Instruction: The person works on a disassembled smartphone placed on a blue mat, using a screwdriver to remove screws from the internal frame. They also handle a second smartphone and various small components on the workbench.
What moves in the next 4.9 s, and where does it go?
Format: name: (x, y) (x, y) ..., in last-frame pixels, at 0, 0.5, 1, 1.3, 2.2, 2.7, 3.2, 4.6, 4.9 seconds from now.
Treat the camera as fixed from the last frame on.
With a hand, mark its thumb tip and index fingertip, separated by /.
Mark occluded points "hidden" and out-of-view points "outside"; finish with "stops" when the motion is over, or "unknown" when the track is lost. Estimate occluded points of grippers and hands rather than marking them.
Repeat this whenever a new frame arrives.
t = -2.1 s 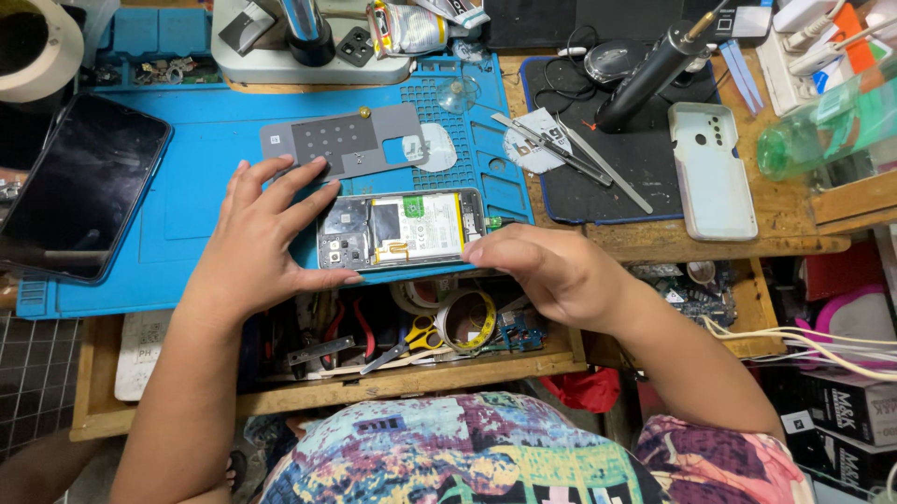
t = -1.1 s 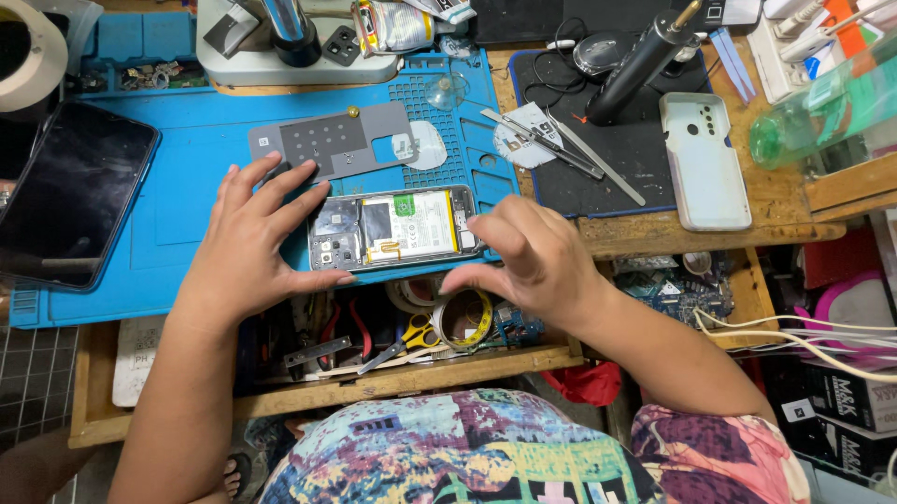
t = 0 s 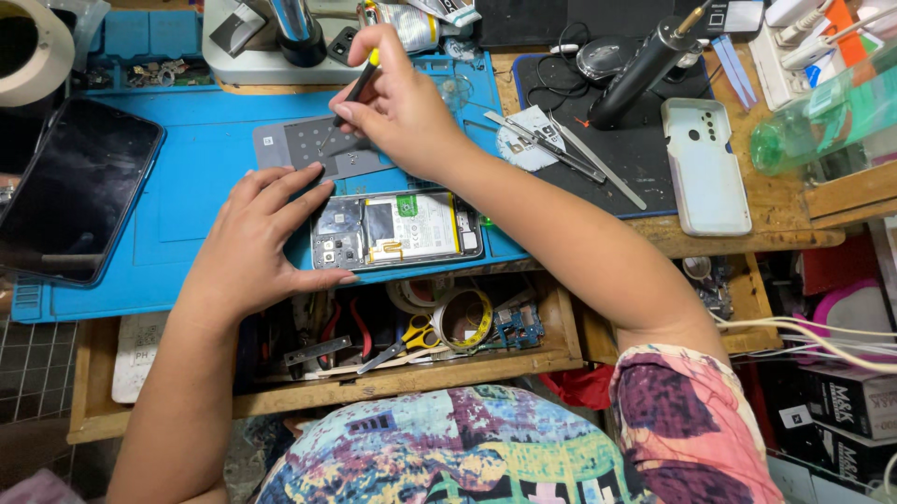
black precision screwdriver with yellow cap: (359, 85) (357, 88) (505, 128) (530, 186) (525, 201) (529, 214) (531, 239) (526, 242) (501, 246)
left hand: (347, 278)/(328, 184) (346, 278)/(326, 183) (346, 277)/(326, 181) (347, 276)/(327, 182) (348, 278)/(329, 182) (350, 276)/(326, 172) (439, 308)/(457, 244) (417, 283)/(433, 220) (346, 286)/(329, 184)
right hand: (330, 99)/(345, 51) (337, 101)/(356, 59) (491, 133)/(525, 95) (516, 192)/(548, 156) (507, 216)/(539, 178) (510, 232)/(544, 196) (508, 252)/(548, 226) (503, 255)/(540, 231) (489, 259)/(506, 229)

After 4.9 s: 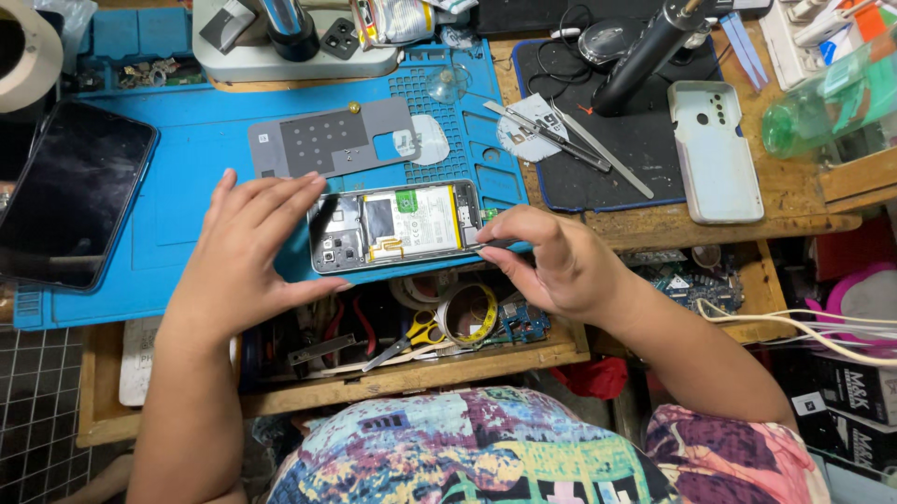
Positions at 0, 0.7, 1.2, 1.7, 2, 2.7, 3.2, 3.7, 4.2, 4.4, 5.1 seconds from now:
black precision screwdriver with yellow cap: (499, 242) hidden hidden hidden hidden hidden hidden hidden hidden (486, 111) (376, 89)
right hand: (488, 256)/(503, 226) (462, 264)/(454, 228) (468, 267)/(461, 227) (466, 263)/(459, 221) (462, 265)/(449, 229) (460, 277)/(453, 228) (471, 268)/(451, 215) (479, 259)/(450, 231) (487, 232)/(489, 183) (463, 136)/(498, 57) (351, 108)/(345, 31)

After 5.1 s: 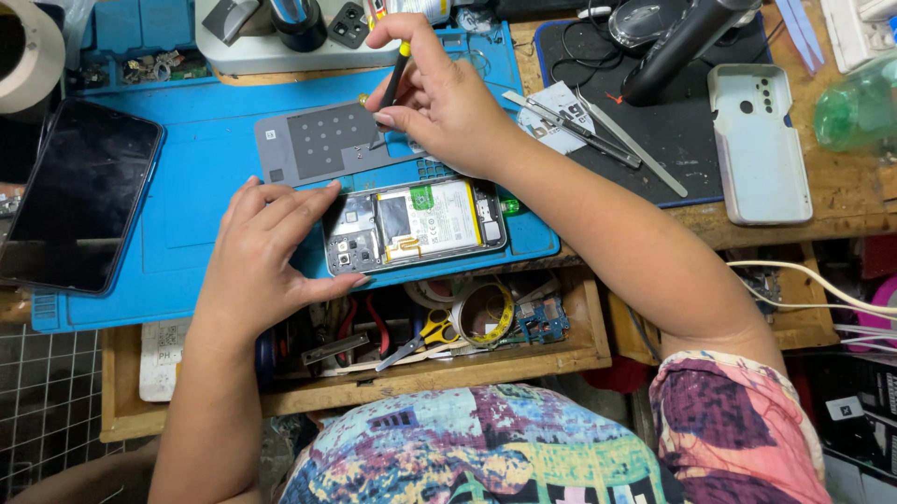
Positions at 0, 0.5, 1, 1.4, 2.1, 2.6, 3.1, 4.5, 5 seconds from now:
black precision screwdriver with yellow cap: (391, 91) (418, 88) (434, 138) (422, 152) (423, 162) (421, 185) (410, 192) hidden (382, 186)
opened smartphone with exposed battery: (415, 224) (422, 221) (435, 220) (433, 225) (432, 222) (430, 222) (430, 221) (430, 220) (421, 218)
left hand: (357, 282)/(335, 186) (366, 278)/(344, 182) (382, 278)/(357, 173) (383, 279)/(354, 179) (382, 276)/(354, 178) (383, 279)/(354, 179) (382, 277)/(354, 179) (381, 276)/(352, 189) (379, 282)/(350, 258)
right hand: (365, 111)/(359, 33) (396, 112)/(404, 29) (421, 162)/(427, 83) (415, 177)/(410, 102) (415, 189)/(411, 124) (419, 199)/(412, 156) (413, 205)/(392, 166) (379, 221)/(338, 178) (376, 209)/(351, 165)

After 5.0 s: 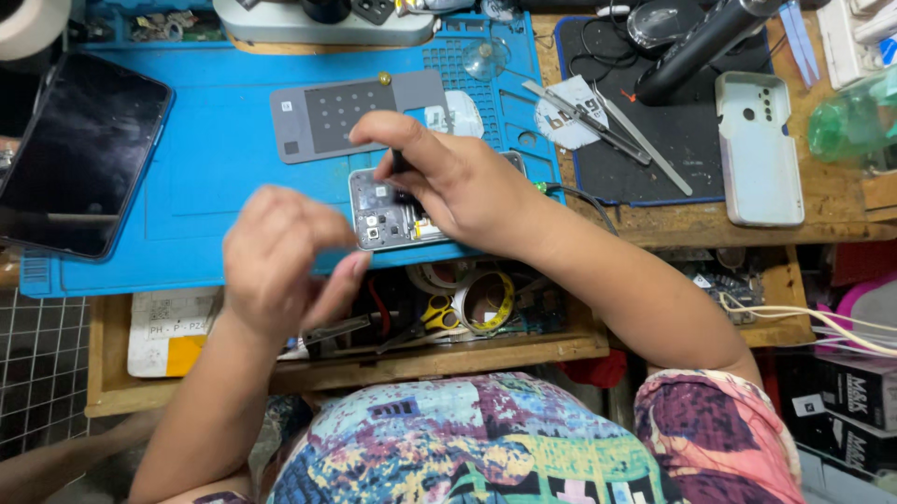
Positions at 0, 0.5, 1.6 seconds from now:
right hand: (388, 188)/(367, 139) (401, 170)/(374, 113) (387, 177)/(357, 124)

